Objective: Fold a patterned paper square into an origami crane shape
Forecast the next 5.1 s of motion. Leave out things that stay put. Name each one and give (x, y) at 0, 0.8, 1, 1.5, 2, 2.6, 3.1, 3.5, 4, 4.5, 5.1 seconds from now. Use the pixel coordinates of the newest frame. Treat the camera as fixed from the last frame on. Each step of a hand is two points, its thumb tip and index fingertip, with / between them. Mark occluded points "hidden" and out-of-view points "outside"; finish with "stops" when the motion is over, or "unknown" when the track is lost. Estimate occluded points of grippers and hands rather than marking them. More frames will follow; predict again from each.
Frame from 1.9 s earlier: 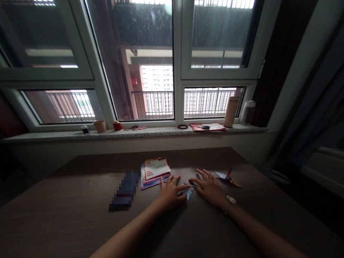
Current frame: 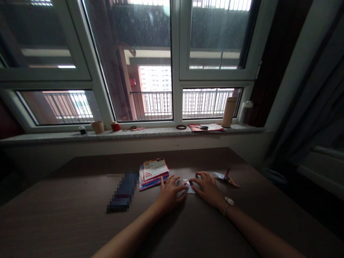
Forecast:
right hand: (193, 186)/(189, 180) (193, 187)/(189, 187) (190, 192)/(187, 187) (192, 189)/(191, 192) (191, 188)/(190, 189) (191, 187)/(193, 188) (190, 185)/(193, 188) (190, 186)/(192, 188) (192, 183)/(191, 184) (190, 186)/(187, 183) (192, 186)/(188, 186)

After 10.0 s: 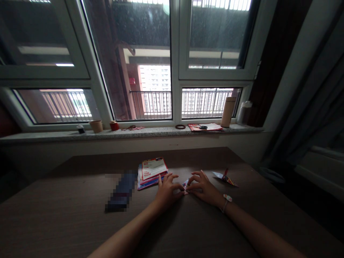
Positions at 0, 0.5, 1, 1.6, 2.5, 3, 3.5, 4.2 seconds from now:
right hand: (190, 192)/(186, 191) (189, 192)/(186, 190) (189, 192)/(186, 190) (191, 188)/(189, 187) (190, 189)/(189, 188) (190, 188)/(191, 187) stops

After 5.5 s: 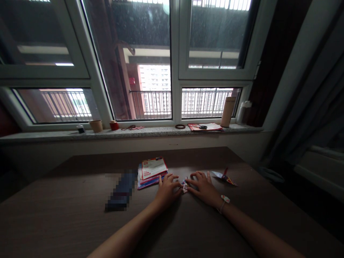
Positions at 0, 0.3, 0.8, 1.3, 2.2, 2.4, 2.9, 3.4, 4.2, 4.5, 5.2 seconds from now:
right hand: (188, 188)/(185, 181) (189, 186)/(184, 181) (188, 186)/(186, 186) (188, 188)/(185, 188) (188, 188)/(185, 188) (188, 188)/(185, 188) (188, 188)/(184, 188) (188, 189)/(184, 188) (188, 188)/(186, 186) (188, 186)/(184, 182) (190, 184)/(191, 185)

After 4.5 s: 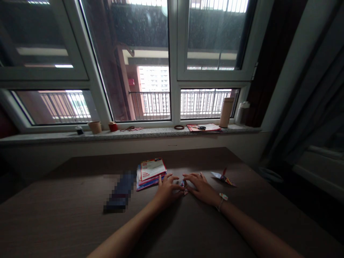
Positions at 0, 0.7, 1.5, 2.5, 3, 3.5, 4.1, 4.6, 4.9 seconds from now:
right hand: (187, 187)/(183, 183) (189, 185)/(190, 186) (188, 184)/(190, 185) (188, 184)/(190, 185) (188, 184)/(190, 184) (188, 183)/(190, 184) (186, 184)/(191, 186) (189, 184)/(190, 184) (190, 183)/(190, 183)

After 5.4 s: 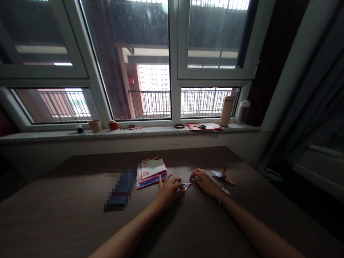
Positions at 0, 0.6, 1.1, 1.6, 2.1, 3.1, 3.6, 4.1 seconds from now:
right hand: (194, 178)/(191, 179) (191, 182)/(188, 180) (188, 181)/(188, 180) (187, 181)/(188, 181) (187, 186)/(188, 181) (191, 184)/(188, 182) stops

